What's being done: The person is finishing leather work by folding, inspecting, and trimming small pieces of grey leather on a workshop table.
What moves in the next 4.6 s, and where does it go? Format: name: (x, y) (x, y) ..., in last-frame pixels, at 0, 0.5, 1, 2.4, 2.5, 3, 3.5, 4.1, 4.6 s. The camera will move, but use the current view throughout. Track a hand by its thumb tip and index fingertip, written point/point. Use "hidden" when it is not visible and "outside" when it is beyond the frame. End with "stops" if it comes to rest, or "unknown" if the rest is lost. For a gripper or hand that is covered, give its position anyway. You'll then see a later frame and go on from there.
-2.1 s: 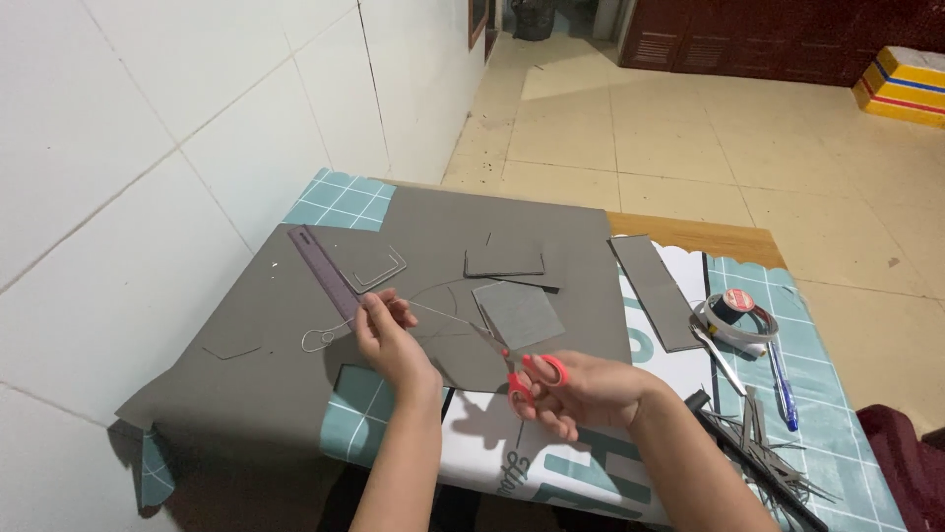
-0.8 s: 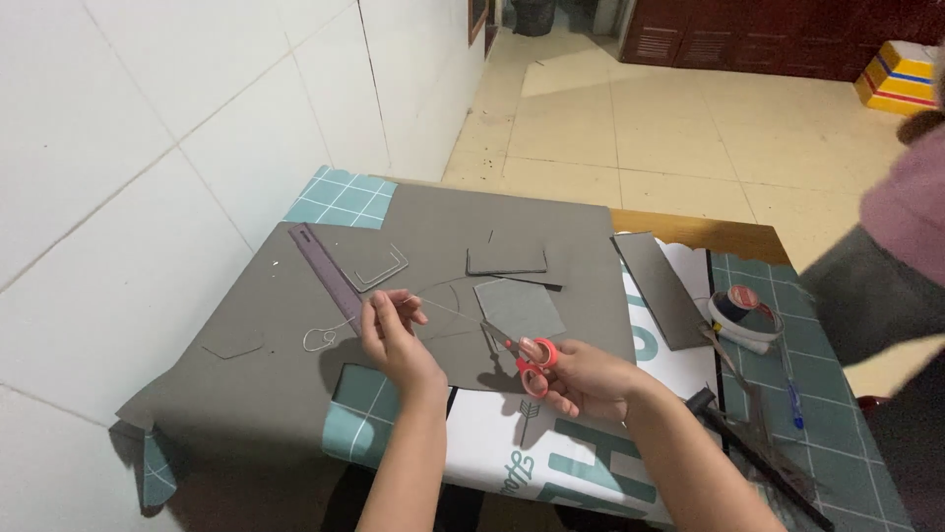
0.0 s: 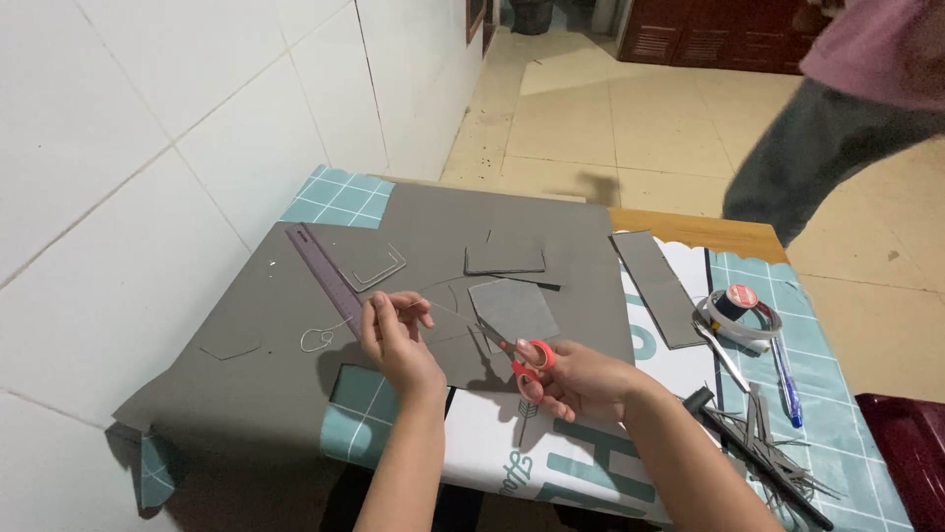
red-handled scissors: (514, 353) (520, 352) (519, 351) (500, 353) (495, 349) (478, 345) (469, 353) (590, 285) (595, 283)
needle with thin pale thread: (447, 310) (450, 316) (438, 317) (444, 332) (444, 333) (441, 329) (438, 333) (430, 252) (522, 281)
left hand: (373, 295)/(409, 308) (396, 287)/(420, 318) (397, 287)/(414, 320) (434, 306)/(425, 337) (435, 307)/(429, 337) (434, 312)/(437, 341) (433, 310)/(437, 340) (428, 241)/(437, 255) (509, 284)/(515, 290)
right hand: (510, 334)/(529, 389) (509, 336)/(523, 383) (507, 344)/(518, 389) (483, 347)/(492, 386) (471, 343)/(491, 385) (460, 333)/(480, 378) (458, 353)/(488, 389) (600, 309)/(608, 305) (535, 280)/(539, 269)

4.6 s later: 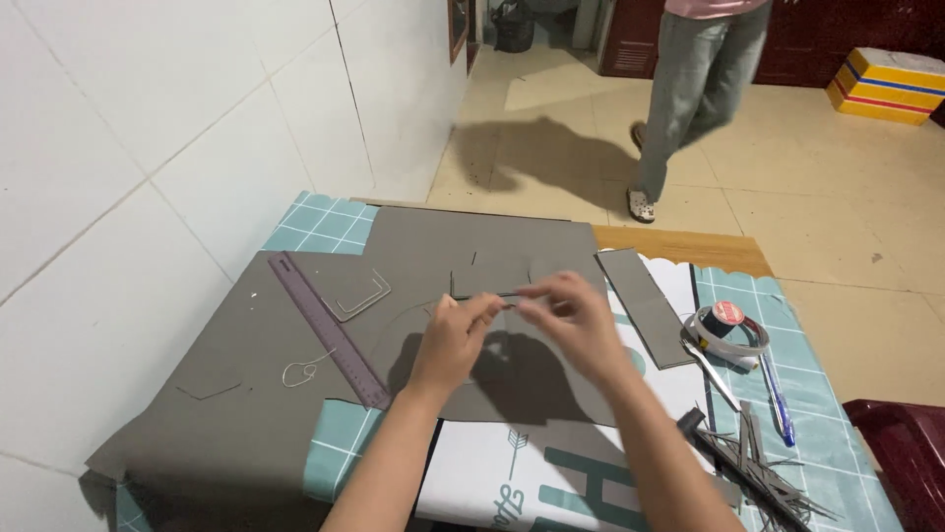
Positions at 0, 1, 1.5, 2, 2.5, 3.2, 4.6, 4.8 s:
red-handled scissors: (560, 313) (527, 312) stops
needle with thin pale thread: (506, 304) (505, 302) (546, 308) (544, 311) (483, 299) (531, 327) (528, 319) (526, 319)
left hand: (494, 308)/(501, 314) (498, 316)/(502, 323) (520, 321)/(523, 335) (527, 333)/(531, 352) (444, 279)/(453, 277) (526, 350)/(521, 350) (516, 343)/(507, 342) (517, 344)/(504, 340)
right hand: (520, 304)/(524, 291) (510, 301)/(503, 299) (586, 261)/(577, 265) (604, 255)/(595, 256) (503, 305)/(499, 311) (557, 283)/(548, 284) (574, 276)/(564, 278) (566, 280)/(556, 283)

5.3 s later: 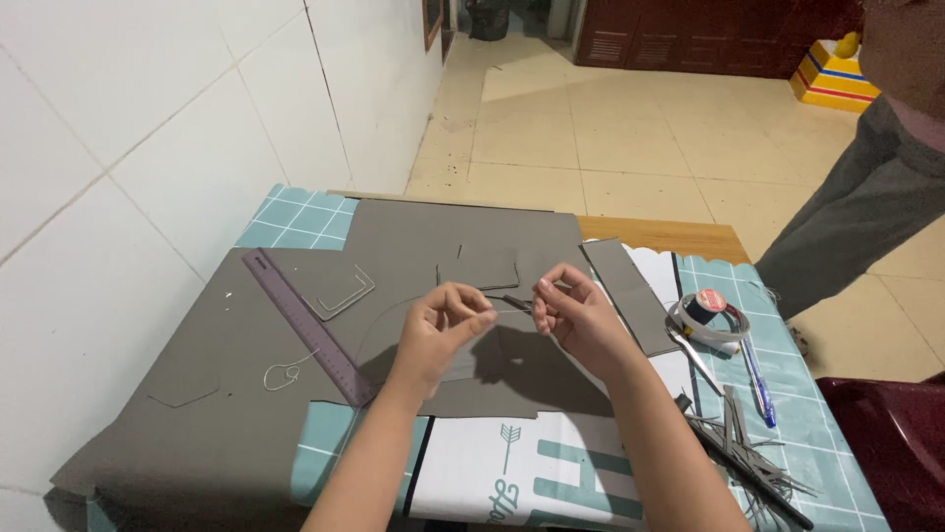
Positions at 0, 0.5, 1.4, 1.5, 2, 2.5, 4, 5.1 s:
small stitched grey leather piece: (461, 347) (461, 347) (468, 341) (470, 342) (472, 322) (481, 327) (477, 320) (515, 288)
needle with thin pale thread: (512, 310) (562, 271) (586, 252) hidden hidden hidden hidden hidden
left hand: (501, 317)/(480, 319) (471, 301)/(452, 307) (465, 328)/(417, 307) (465, 330)/(417, 312) (452, 294)/(422, 302) (449, 288)/(422, 302) (431, 272)/(474, 254) (432, 272)/(471, 268)
right hand: (542, 282)/(534, 288) (571, 263)/(565, 268) (590, 254)/(593, 256) (581, 263)/(586, 267) (535, 291)/(539, 277) (497, 336)/(502, 291) (491, 315)/(490, 313) (523, 298)/(512, 291)

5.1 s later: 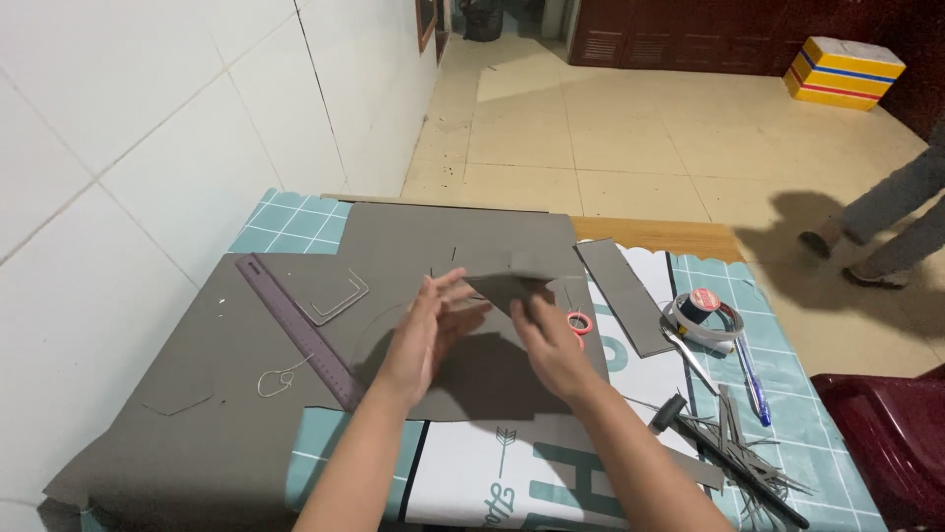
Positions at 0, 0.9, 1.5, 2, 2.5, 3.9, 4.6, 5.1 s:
small stitched grey leather piece: (506, 293) (477, 316) (475, 328) (479, 342) (482, 345) (496, 355) (499, 352) (517, 334)
left hand: (426, 276)/(466, 271) (445, 297)/(474, 294) (468, 304)/(469, 322) (480, 310)/(461, 336) (488, 318)/(468, 339) (507, 353)/(489, 352) (502, 336)/(502, 344) (492, 332)/(490, 338)
right hand: (518, 300)/(507, 294) (523, 327)/(508, 307) (482, 330)/(478, 311) (483, 323)/(468, 312) (492, 322)/(471, 312) (498, 315)/(495, 325) (508, 311)/(504, 317) (537, 290)/(535, 299)

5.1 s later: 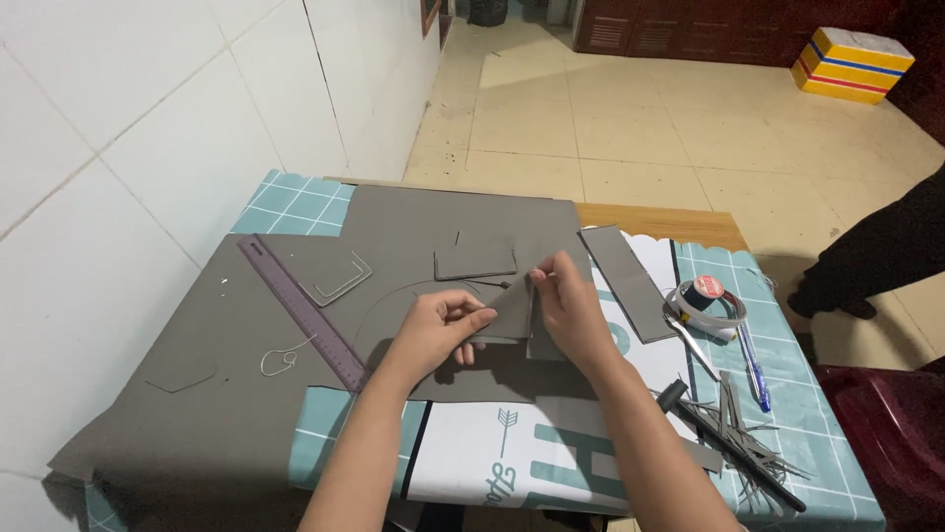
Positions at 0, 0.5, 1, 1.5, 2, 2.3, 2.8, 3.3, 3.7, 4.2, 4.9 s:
small stitched grey leather piece: (517, 318) (497, 330) (493, 334) (491, 330) (483, 330) (483, 328) (485, 324) (484, 325) (484, 320) (486, 324) (488, 332)
left hand: (493, 315)/(490, 320) (493, 303)/(491, 319) (498, 301)/(488, 326) (494, 302)/(484, 321) (475, 289)/(468, 312) (475, 287)/(463, 309) (479, 288)/(470, 304) (474, 289)/(468, 302) (465, 285)/(461, 298) (477, 292)/(479, 299) (484, 297)/(486, 310)
right hand: (538, 274)/(535, 283) (515, 291)/(514, 297) (501, 296)/(498, 308) (503, 294)/(504, 312) (499, 302)/(497, 315) (499, 303)/(496, 312) (500, 301)/(491, 304) (507, 305)/(498, 309) (509, 301)/(502, 307) (506, 310)/(493, 304) (501, 311)/(488, 312)

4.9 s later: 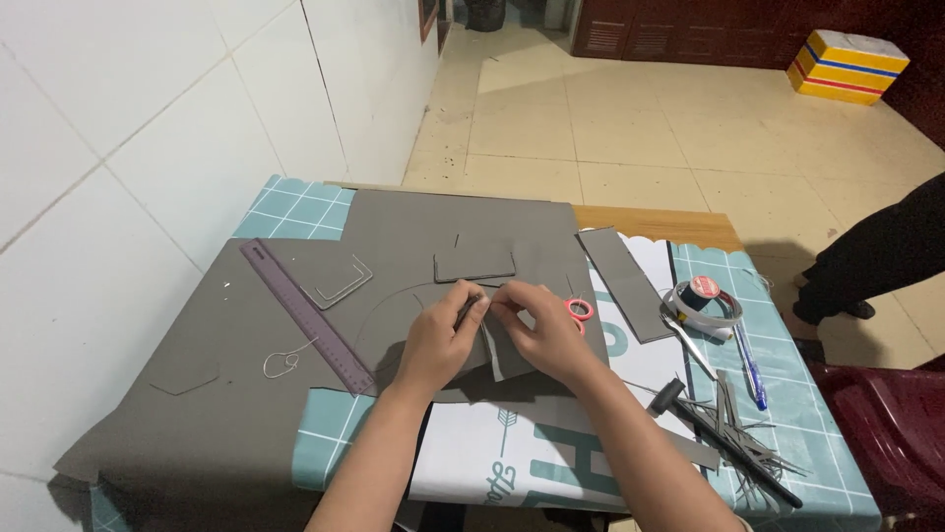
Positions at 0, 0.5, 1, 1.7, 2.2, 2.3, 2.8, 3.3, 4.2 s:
small stitched grey leather piece: (487, 332) (483, 330) (477, 316) (499, 315) (484, 309) (486, 307) (478, 300) (484, 287) (473, 304)
left hand: (483, 298)/(485, 311) (471, 293)/(469, 303) (448, 284)/(447, 292) (514, 354)/(490, 279) (460, 327)/(487, 276) (461, 323)/(484, 278) (475, 311)/(474, 285) (422, 273)/(475, 258) (453, 276)/(451, 279)
right hand: (500, 312)/(487, 313) (491, 312)/(485, 311) (514, 307)/(513, 310) (535, 269)/(520, 270) (495, 308)/(484, 293) (504, 307)/(496, 294) (507, 308)/(494, 285) (514, 287)/(498, 272) (527, 275)/(522, 246)

